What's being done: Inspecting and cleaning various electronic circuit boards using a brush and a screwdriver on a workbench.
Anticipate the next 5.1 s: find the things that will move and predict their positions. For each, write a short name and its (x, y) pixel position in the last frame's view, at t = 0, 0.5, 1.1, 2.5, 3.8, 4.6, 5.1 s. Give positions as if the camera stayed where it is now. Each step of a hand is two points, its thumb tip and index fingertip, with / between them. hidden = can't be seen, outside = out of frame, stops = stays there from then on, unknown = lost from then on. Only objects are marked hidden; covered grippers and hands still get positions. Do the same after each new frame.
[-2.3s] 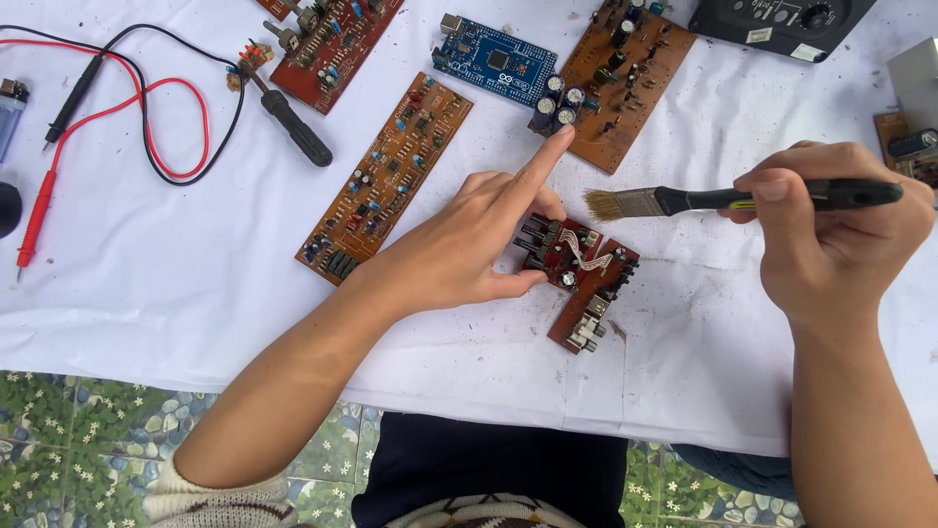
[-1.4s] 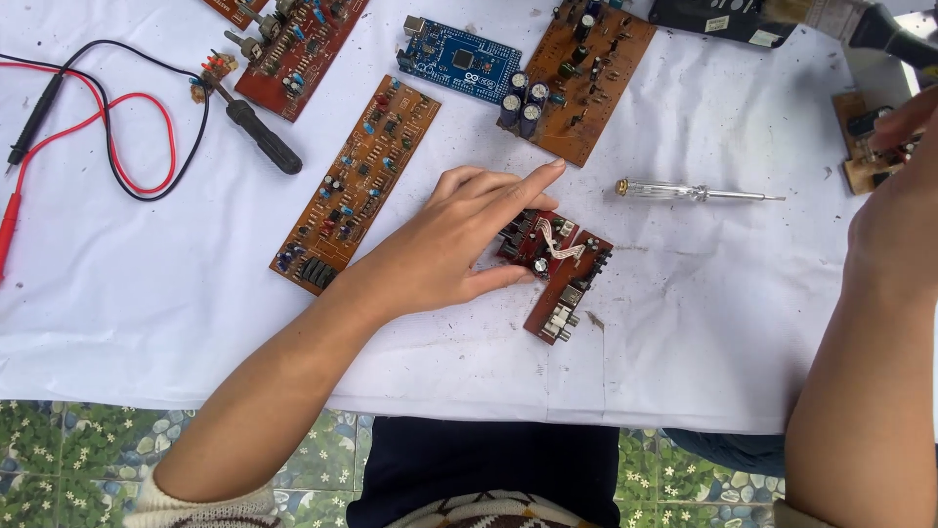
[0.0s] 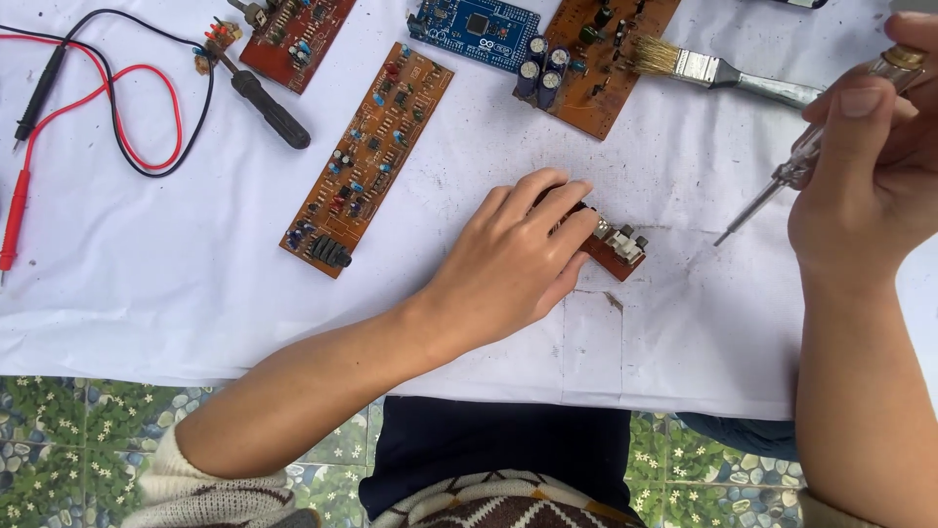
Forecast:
clear tester screwdriver with brass cap: (806, 154) (753, 151) (730, 174) hidden (847, 245) (692, 215) (727, 224)
red two-part circuit board with ribbon cable: (604, 239) (604, 237) (603, 239) (606, 233) (603, 236) (617, 244) (609, 264)
left hand: (579, 254)/(585, 225) (586, 270)/(583, 225) (587, 273)/(582, 222) (586, 261)/(586, 214) (586, 259)/(585, 213) (598, 251)/(606, 228) (601, 258)/(610, 249)
right hand: (869, 78)/(896, 30) (826, 75)/(809, 65) (793, 129)/(805, 111) (642, 227)/(647, 221) (634, 241)/(667, 229) (644, 232)/(659, 241) (677, 235)/(633, 231)

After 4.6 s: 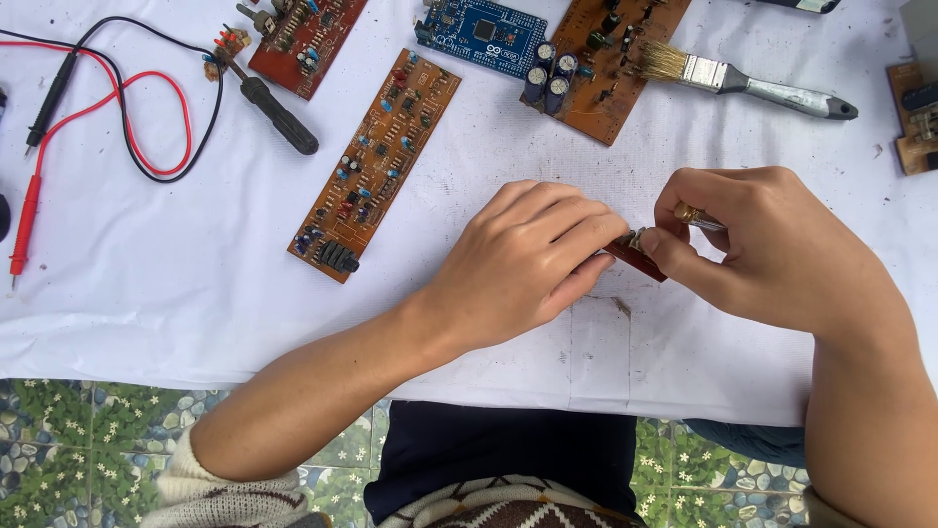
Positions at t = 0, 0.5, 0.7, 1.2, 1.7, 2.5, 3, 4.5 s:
clear tester screwdriver with brass cap: (703, 220) (740, 230) (742, 247) (731, 249) (812, 220) (776, 172) (755, 175) (737, 219)
red two-part circuit board with ribbon cable: (627, 249) (620, 270) (612, 275) (605, 273) (668, 241) (653, 245) (647, 247) (599, 233)
left hand: (608, 256)/(617, 233) (612, 264)/(622, 256) (606, 263)/(613, 255) (600, 265)/(615, 251) (574, 250)/(631, 201) (576, 272)/(607, 197) (563, 243)/(600, 192) (591, 274)/(569, 259)
right hand: (654, 238)/(669, 246) (689, 241)/(644, 237) (681, 281)/(645, 245) (675, 283)/(649, 250) (748, 251)/(731, 204) (737, 180)/(714, 152) (713, 185)/(688, 173) (682, 256)/(659, 221)

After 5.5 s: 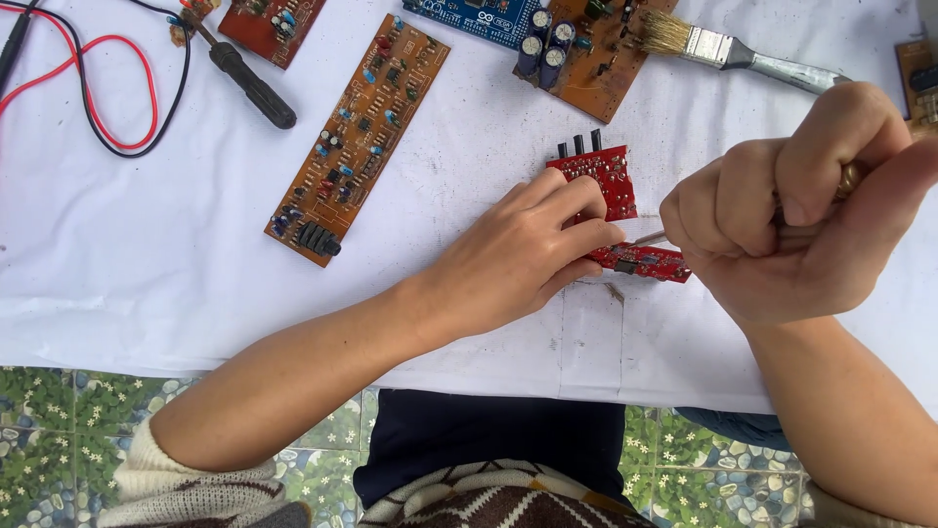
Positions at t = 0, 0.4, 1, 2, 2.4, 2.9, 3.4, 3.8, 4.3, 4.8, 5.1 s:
clear tester screwdriver with brass cap: (777, 213) (779, 229) (647, 230) (688, 218) (698, 234) (702, 256) (702, 213) (696, 209) (688, 204) (650, 283) (679, 265)
red two-part circuit board with ribbon cable: (616, 217) (619, 216) (596, 196) (612, 213) (616, 214) (620, 215) (621, 214) (619, 205) (614, 212) stops
left hand: (600, 264)/(617, 238) (596, 261)/(620, 246) (598, 254)/(614, 266) (566, 235)/(596, 261) (565, 235)/(599, 264) (565, 234)/(599, 262) (564, 234)/(598, 265) (579, 235)/(608, 256) (564, 234)/(601, 262) stops
right hand: (931, 159)/(805, 203) (879, 206)/(746, 250) (693, 200)/(635, 227) (789, 177)/(711, 179) (813, 195)/(727, 206) (825, 243)/(742, 253) (810, 154)/(735, 160) (765, 320)/(703, 304) (779, 145)/(703, 160) (805, 279)/(719, 292) (790, 233)/(720, 262)

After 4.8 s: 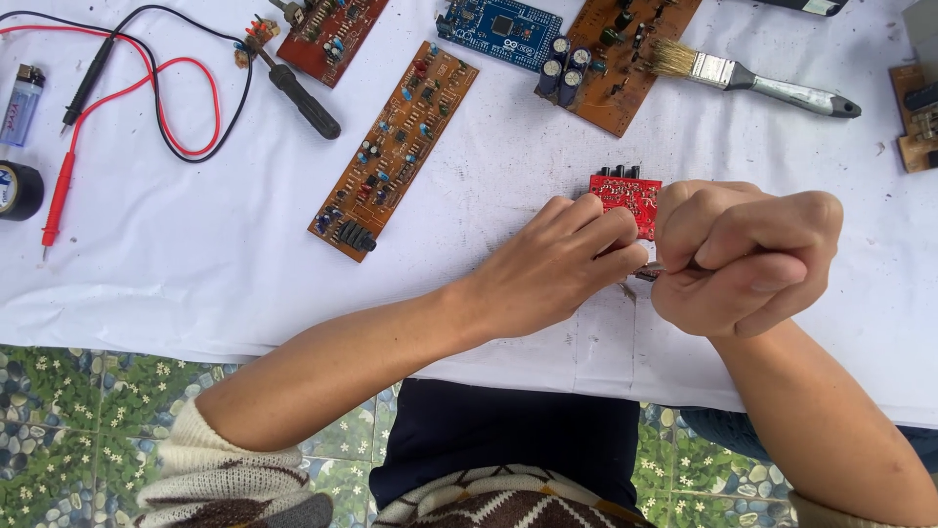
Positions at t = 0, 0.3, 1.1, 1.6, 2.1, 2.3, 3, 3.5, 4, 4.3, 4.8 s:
clear tester screwdriver with brass cap: (658, 267) (683, 250) (710, 246) (707, 239) (727, 253) (738, 257) (700, 195) (725, 250) (715, 262) (707, 204) (744, 246)
left hand: (588, 239)/(622, 260) (584, 238)/(620, 263) (612, 242)/(616, 261) (613, 245)/(617, 263) (625, 257)/(634, 255) (616, 259)/(632, 256) (610, 252)/(628, 264) (612, 250)/(627, 260) (613, 260)/(634, 259) (609, 261)/(631, 262) (619, 264)/(639, 260)
right hand: (787, 251)/(722, 280) (773, 212)/(722, 251) (803, 222)/(741, 252) (794, 190)/(732, 217) (835, 239)/(756, 270) (822, 243)/(748, 274) (790, 129)/(721, 162) (829, 231)/(754, 266) (763, 264)/(713, 286) (780, 149)/(725, 178) (861, 218)/(769, 230)

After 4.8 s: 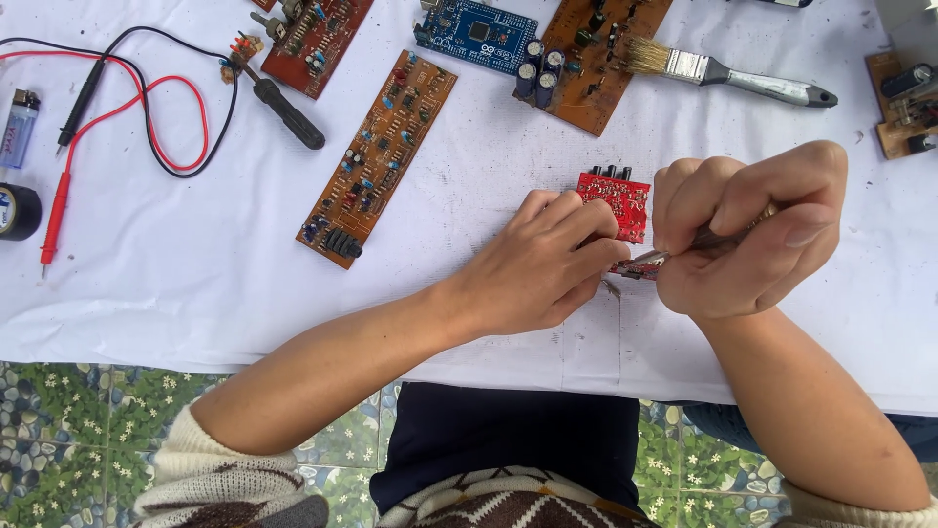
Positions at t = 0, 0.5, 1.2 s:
clear tester screwdriver with brass cap: (709, 239) (716, 217) (608, 246)
red two-part circuit board with ribbon cable: (621, 219) (589, 202) (570, 191)
left hand: (601, 262)/(620, 257) (580, 228)/(601, 219) (569, 212)/(590, 204)
right hand: (812, 207)/(737, 222) (630, 230)/(651, 212) (596, 226)/(603, 229)

